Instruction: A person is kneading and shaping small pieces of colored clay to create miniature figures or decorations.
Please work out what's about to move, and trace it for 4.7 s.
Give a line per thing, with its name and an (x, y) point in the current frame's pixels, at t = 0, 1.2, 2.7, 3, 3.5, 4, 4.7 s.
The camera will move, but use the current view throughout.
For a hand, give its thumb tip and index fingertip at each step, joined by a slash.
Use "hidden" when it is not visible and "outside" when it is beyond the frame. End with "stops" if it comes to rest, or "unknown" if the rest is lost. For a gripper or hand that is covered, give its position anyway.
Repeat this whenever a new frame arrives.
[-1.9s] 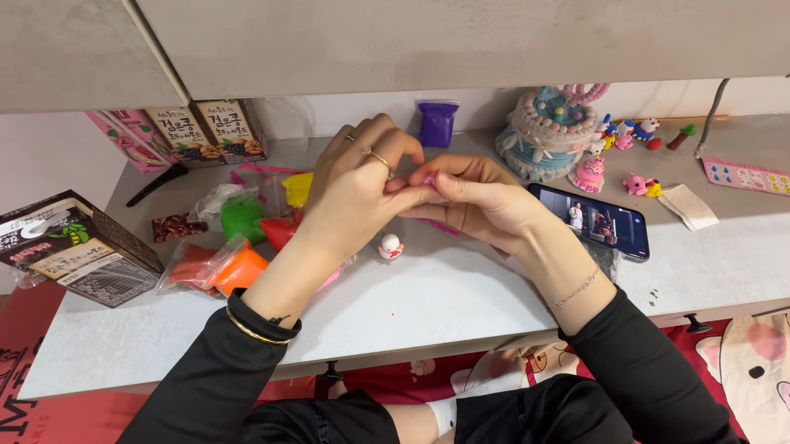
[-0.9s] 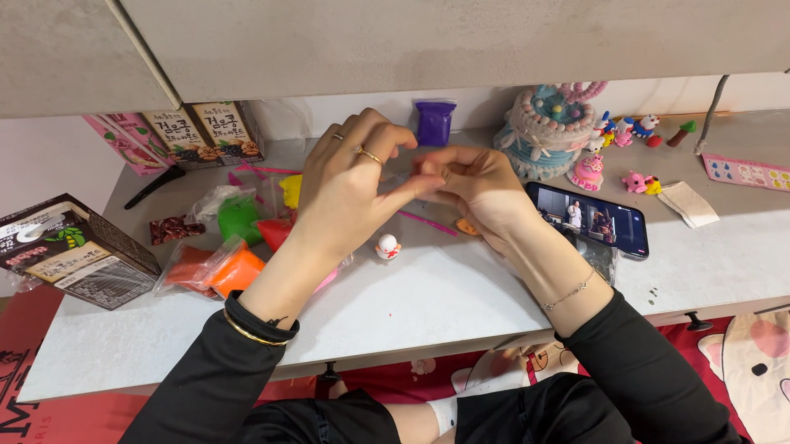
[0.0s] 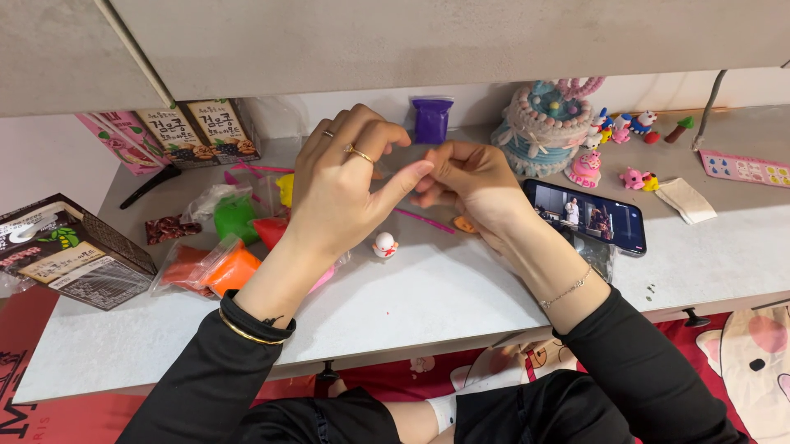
small pink clay ball: (430, 165) (422, 173) (423, 178) (422, 180) (415, 177) (425, 170) (394, 191)
bag of light pink clay: (322, 276) (322, 276) (322, 276) (322, 276) (322, 276) (322, 276) (319, 260)
left hand: (431, 158)/(406, 145) (427, 154)/(403, 144) (426, 156)/(405, 144) (428, 158)/(407, 147) (403, 135)/(390, 135) (342, 104)/(332, 108) (338, 252)/(317, 214)
right hand: (430, 155)/(422, 169) (412, 179)/(414, 169) (423, 167)/(415, 146) (417, 168)/(413, 140) (420, 170)/(420, 131) (432, 156)/(425, 162) (403, 211)/(398, 184)

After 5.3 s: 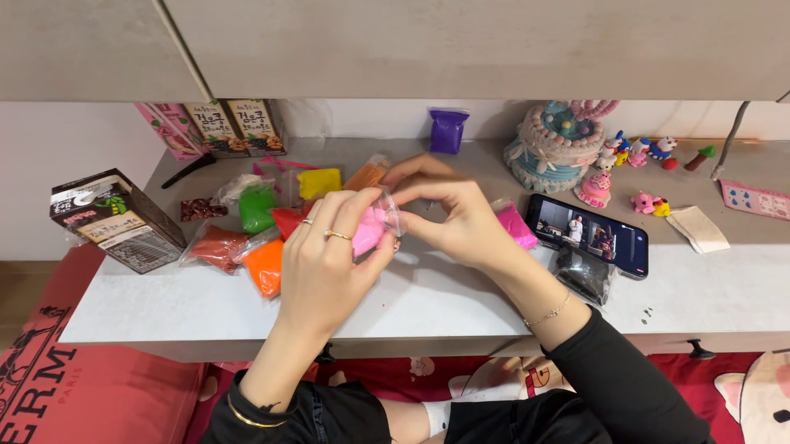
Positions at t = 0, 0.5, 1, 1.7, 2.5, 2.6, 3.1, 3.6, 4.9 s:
bag of light pink clay: (372, 229) (424, 161) (427, 199) (424, 208) stops
bag of peach clay: (367, 176) (367, 176) (374, 170) (400, 171) (400, 169) (404, 172) (403, 178) (409, 172) hidden
left hand: (390, 227)/(382, 190) (427, 190)/(393, 116) (381, 182)/(377, 164) (403, 173)/(416, 140) (391, 176)/(409, 137) (395, 174)/(415, 140) (400, 176)/(423, 144) (400, 182)/(417, 137) (412, 161)/(405, 161)
right hand: (387, 219)/(383, 207) (442, 159)/(445, 139) (436, 188)/(436, 180) (415, 171)/(420, 158) (401, 178)/(406, 166) (400, 180)/(405, 167) (400, 183)/(402, 178) (416, 171)/(414, 173) (421, 169)/(426, 136)

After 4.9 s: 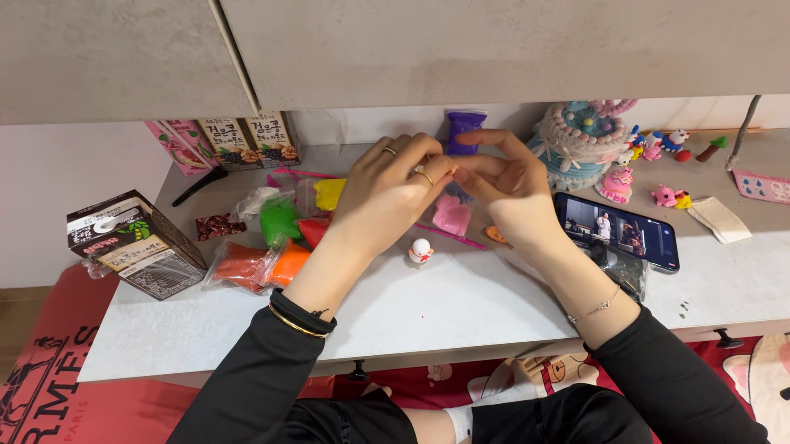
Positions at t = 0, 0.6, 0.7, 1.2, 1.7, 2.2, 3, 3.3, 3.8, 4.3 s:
left hand: (449, 166)/(444, 167) (446, 168)/(440, 177) (447, 174)/(438, 171) (451, 167)/(447, 167) (449, 158)/(445, 168) (458, 163)/(455, 167) (453, 167)/(445, 172) (455, 158)/(445, 170) (464, 175)/(457, 175) (456, 166)/(450, 165)
right hand: (456, 173)/(458, 139) (456, 172)/(446, 184) (453, 170)/(445, 181) (462, 167)/(446, 179) (477, 167)/(445, 176) (470, 162)/(448, 171) (477, 159)/(443, 176) (486, 154)/(448, 169) (467, 162)/(451, 183) (472, 164)/(444, 178)

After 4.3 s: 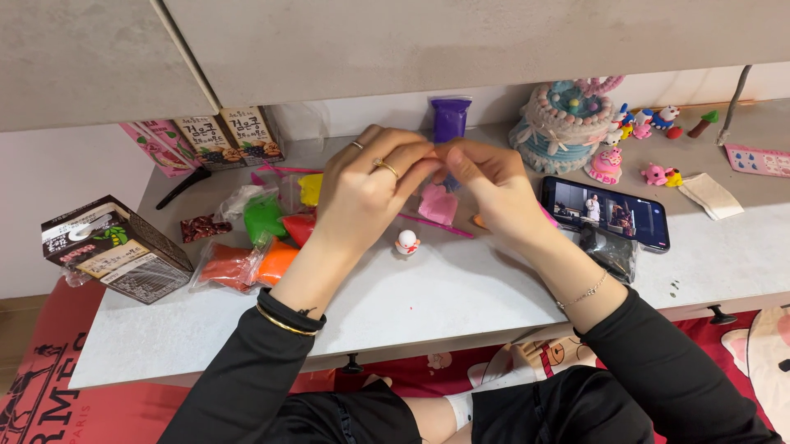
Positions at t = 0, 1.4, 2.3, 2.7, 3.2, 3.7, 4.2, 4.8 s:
small peach clay piece: (439, 154) (461, 144) (459, 148) (463, 143) (467, 136) (466, 194) (464, 280) (464, 280)
left hand: (436, 153)/(429, 152) (438, 155)/(433, 133) (435, 150)/(425, 133) (432, 150)/(423, 135) (410, 145)/(392, 139) (405, 156)/(384, 151) (408, 162)/(386, 155) (425, 176)/(411, 163)
right hand: (453, 150)/(427, 166) (459, 136)/(452, 159) (458, 138)/(459, 138) (531, 94)/(507, 113) (468, 130)/(464, 126) (467, 196)/(464, 202) (485, 276)/(470, 272) (489, 220)/(496, 218)

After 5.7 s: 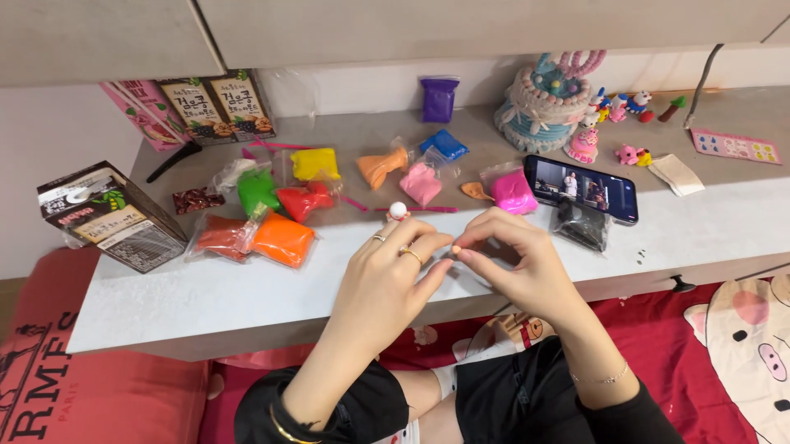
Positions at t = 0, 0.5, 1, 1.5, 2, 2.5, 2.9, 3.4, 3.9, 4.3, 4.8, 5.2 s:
small peach clay piece: (456, 249) (454, 255) (455, 262) (466, 246) hidden hidden hidden (486, 248) (483, 250) (481, 252) (470, 260) (467, 261)
small peach clay piece: hidden hidden hidden (441, 255) hidden hidden hidden (439, 260) (441, 260) (442, 259) (447, 262) (454, 268)
left hand: (444, 262)/(449, 245) (446, 262)/(451, 258) (451, 263)/(452, 269) (440, 262)/(435, 266) (446, 262)/(448, 267) (440, 258)/(449, 265) (439, 255)/(446, 268) (446, 264)/(446, 261) (449, 264)/(444, 278) (443, 267)/(448, 257) (447, 269)/(451, 261) (453, 275)/(454, 268)
right hand: (460, 254)/(457, 249) (459, 260)/(452, 258) (458, 264)/(457, 268) (471, 246)/(470, 246) (471, 256)/(472, 253) (488, 233)/(475, 243) (486, 234)/(474, 242) (474, 254)/(477, 242) (480, 246)/(477, 258) (469, 263)/(472, 246) (462, 273)/(465, 257) (462, 275)/(462, 259)

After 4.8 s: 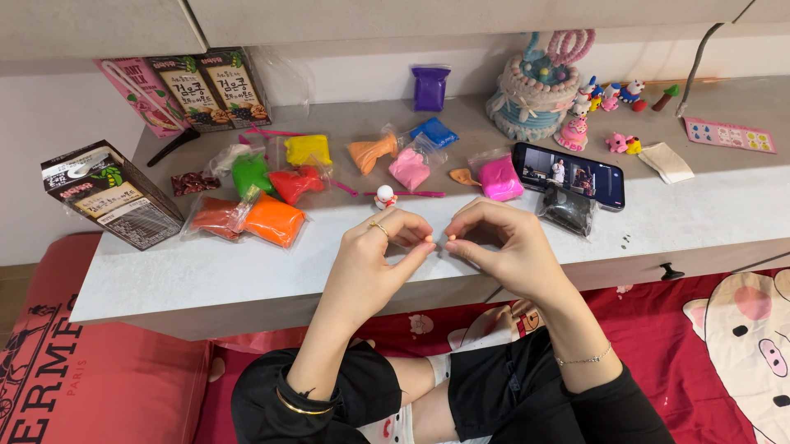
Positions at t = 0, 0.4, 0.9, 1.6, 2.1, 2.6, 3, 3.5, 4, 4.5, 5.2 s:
small peach clay piece: (452, 238) (449, 239) (450, 242) (453, 236) hidden hidden hidden (478, 220) (465, 230) (456, 234) (454, 235)
pink sculpting tool: (406, 194) (406, 194) (406, 194) (406, 194) (406, 194) (437, 161) (474, 121) (444, 238) (428, 243) (422, 246) (420, 245)
left hand: (428, 244)/(431, 236) (433, 250)/(434, 242) (436, 251)/(435, 243) (428, 240)/(432, 238) (438, 224)/(432, 207) (450, 175)/(450, 173) (480, 116)/(483, 114) (445, 250)/(451, 241) (434, 243)/(441, 242) stops
right hand: (445, 250)/(447, 235) (445, 252)/(444, 236) (445, 253)/(449, 243) (450, 248)/(453, 235) (496, 197)/(482, 208) (496, 201)/(485, 206) (492, 204)/(485, 199) (469, 227)/(477, 213) (459, 240)/(463, 230) (451, 240)/(454, 234) (453, 239)/(454, 234)

